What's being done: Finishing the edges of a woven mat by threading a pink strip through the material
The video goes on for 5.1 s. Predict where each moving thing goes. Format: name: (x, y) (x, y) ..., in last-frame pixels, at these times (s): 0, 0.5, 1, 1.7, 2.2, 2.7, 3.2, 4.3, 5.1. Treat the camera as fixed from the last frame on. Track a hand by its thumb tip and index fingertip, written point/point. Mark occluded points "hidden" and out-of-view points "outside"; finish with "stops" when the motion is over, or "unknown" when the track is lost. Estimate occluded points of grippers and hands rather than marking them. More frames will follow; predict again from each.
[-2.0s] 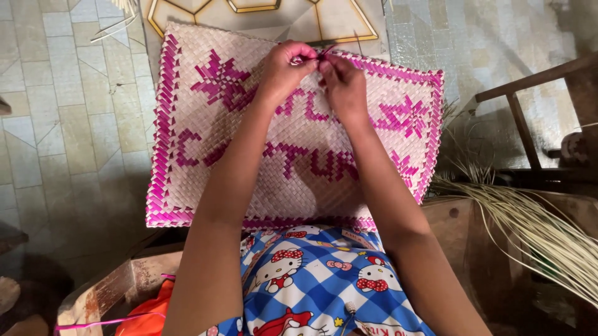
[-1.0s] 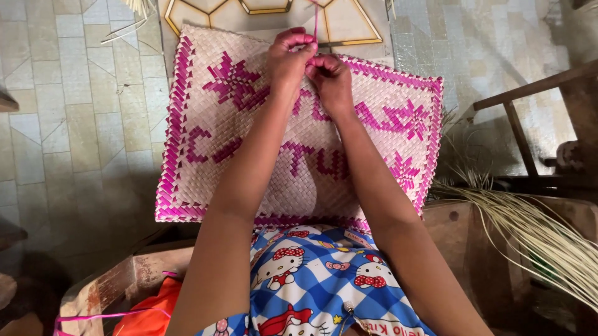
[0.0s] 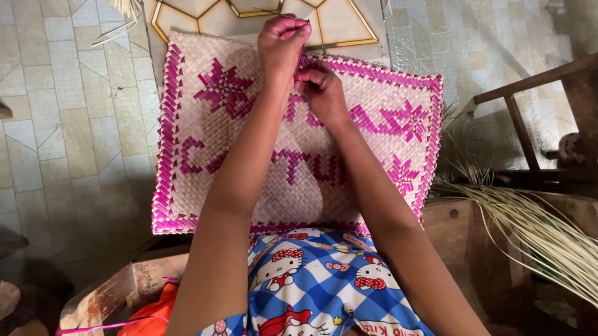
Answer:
pink weaving strip: (301, 49) (304, 54) (304, 61) (311, 69) (324, 80) (320, 85) (298, 81) (302, 87) (308, 97)
thin metal needle: hidden hidden hidden hidden (337, 60) (343, 61) (323, 80) hidden hidden
left hand: (310, 30)/(304, 26) (310, 53)/(309, 46) (304, 62)/(302, 56) (314, 81)/(314, 77) (321, 88)/(323, 85) (318, 94)/(322, 92) (313, 98)/(316, 100) (332, 110)/(331, 106) (292, 65)/(293, 72)
right hand: (294, 84)/(292, 81) (288, 84)/(284, 78) (291, 83)/(286, 78) (311, 72)/(309, 63) (328, 80)/(328, 74) (324, 82)/(328, 78) (331, 86)/(335, 81) (338, 99)/(341, 88) (321, 89)/(325, 84)

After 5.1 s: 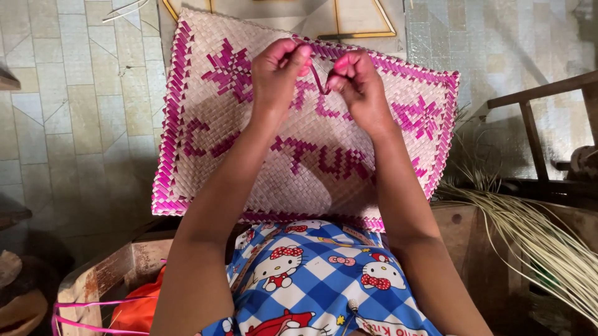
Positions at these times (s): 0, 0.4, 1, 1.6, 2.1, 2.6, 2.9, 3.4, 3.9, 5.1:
pink weaving strip: (320, 84) (316, 81) (314, 74) (321, 67) (341, 61) (334, 65) (328, 66) (317, 77) stops
thin metal needle: hidden (313, 62) (323, 52) (341, 36) (359, 19) (350, 22) (328, 37) (300, 55) hidden (303, 61)
left hand: (306, 49)/(306, 57) (304, 49)/(308, 50) (287, 34)/(292, 23) (300, 42)/(317, 43) (335, 70)/(343, 62) (332, 78)/(333, 75) (321, 78)/(328, 69) (272, 24)/(274, 16) (306, 21)/(298, 20) (310, 34)/(294, 34)
right hand: (334, 77)/(338, 72) (327, 76)/(316, 70) (330, 65)/(329, 61) (350, 47)/(349, 43) (350, 43)/(348, 41) (339, 55)/(340, 49) (330, 51)/(328, 45) (321, 73)/(316, 72) (323, 82)/(319, 81) (322, 86)/(319, 87)

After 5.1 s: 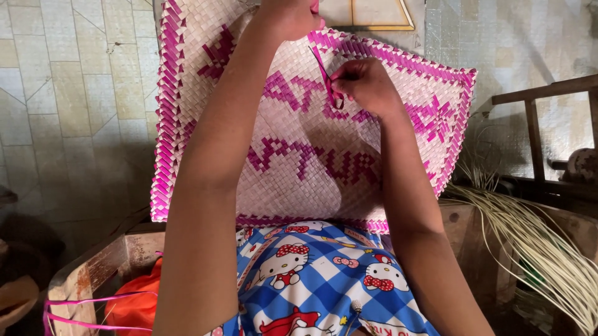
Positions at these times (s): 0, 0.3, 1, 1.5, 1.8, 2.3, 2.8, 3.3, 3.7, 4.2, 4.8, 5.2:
thin metal needle: (315, 58) (316, 56) (318, 58) (315, 57) (315, 56) (316, 56) (320, 56) (317, 49) (316, 44) (313, 41) (315, 40) (312, 28)
left hand: (322, 24)/(305, 25) (307, 22)/(303, 26) (310, 13)/(309, 19) (319, 25)/(301, 28) (319, 23)/(303, 22) (320, 25)/(303, 20) (327, 22)/(311, 23) (311, 9)/(312, 16) (310, 3)/(317, 12) (310, 1)/(317, 9) (300, 17)/(321, 5) (305, 19)/(309, 8)
right hand: (334, 86)/(332, 87) (337, 87)/(331, 85) (339, 88)/(333, 87) (335, 86)/(330, 85) (333, 86)/(329, 83) (334, 85)/(329, 84) (335, 79)/(329, 79) (328, 74)/(321, 77) (325, 69)/(319, 70) (324, 66)/(319, 65) (327, 64)/(322, 68) (341, 49)/(333, 54)

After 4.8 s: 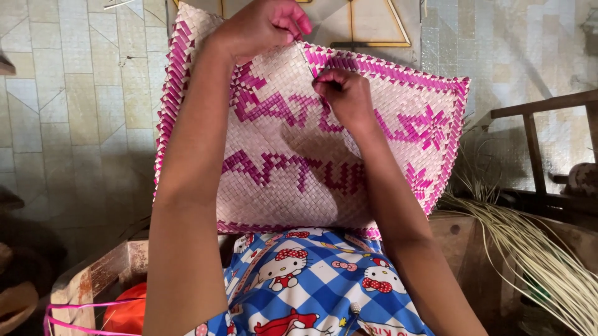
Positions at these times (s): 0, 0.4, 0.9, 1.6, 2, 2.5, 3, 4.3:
pink weaving strip: (320, 84) (318, 85) (310, 74) (309, 76) (307, 74) (287, 42) (290, 42) (285, 38)
thin metal needle: (306, 62) (302, 52) (291, 42) (279, 32) (276, 23) hidden hidden hidden
left hand: (291, 43)/(309, 31) (296, 45)/(299, 35) (279, 27)/(273, 27) (280, 28)/(278, 26) (283, 35)/(276, 21) (284, 35)/(287, 24) (286, 35)/(290, 28) (285, 37)/(282, 30)
right hand: (319, 83)/(315, 87) (332, 68)/(324, 74) (308, 101)/(308, 95) (309, 97)/(310, 96) (326, 87)/(317, 83) (329, 86)/(321, 86) (313, 92)/(307, 78) (304, 72)/(303, 66)

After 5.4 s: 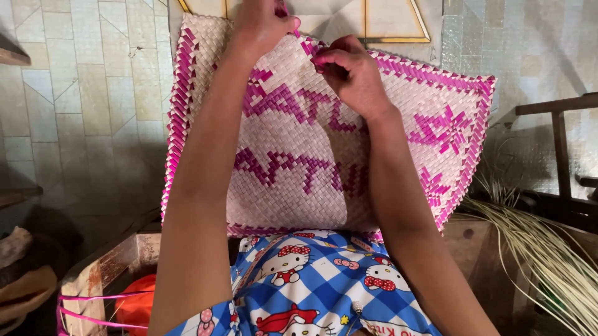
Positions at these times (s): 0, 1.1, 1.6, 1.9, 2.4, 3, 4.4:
pink weaving strip: (296, 32) (293, 27) (294, 29) (290, 26) (287, 24) (284, 17) (300, 39)
left hand: (299, 26)/(295, 15) (292, 17)/(287, 11) (290, 20)/(284, 18) (288, 12)/(282, 16) (286, 26)/(285, 21) (288, 37)/(296, 37) (311, 51)/(305, 51)
right hand: (321, 72)/(313, 63) (313, 75)/(319, 63) (306, 75)/(322, 68) (321, 68)/(312, 61) (318, 65)/(304, 63) (326, 62)/(318, 58) (323, 62)/(319, 57)

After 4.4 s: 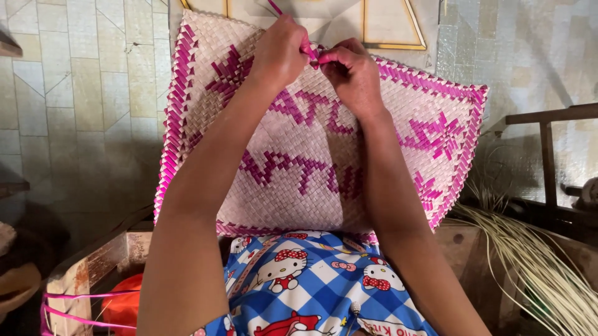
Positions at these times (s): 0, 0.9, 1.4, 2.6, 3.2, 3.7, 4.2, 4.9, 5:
pink weaving strip: (301, 43) (287, 24) (294, 29) (292, 22) stops
left hand: (311, 55)/(305, 55) (277, 18)/(268, 21) (280, 22)/(283, 9) (297, 36)/(289, 35) (289, 32)/(285, 37) (281, 38)/(284, 38) (283, 33)/(285, 38) (280, 37)/(288, 38) (275, 40)/(279, 34)
right hand: (323, 66)/(319, 61) (319, 61)/(309, 64) (318, 73)/(311, 65) (321, 66)/(316, 57) (321, 65)/(307, 63) (315, 62)/(311, 61) (311, 58)/(312, 60) (308, 67)/(308, 73) (312, 69)/(312, 81)

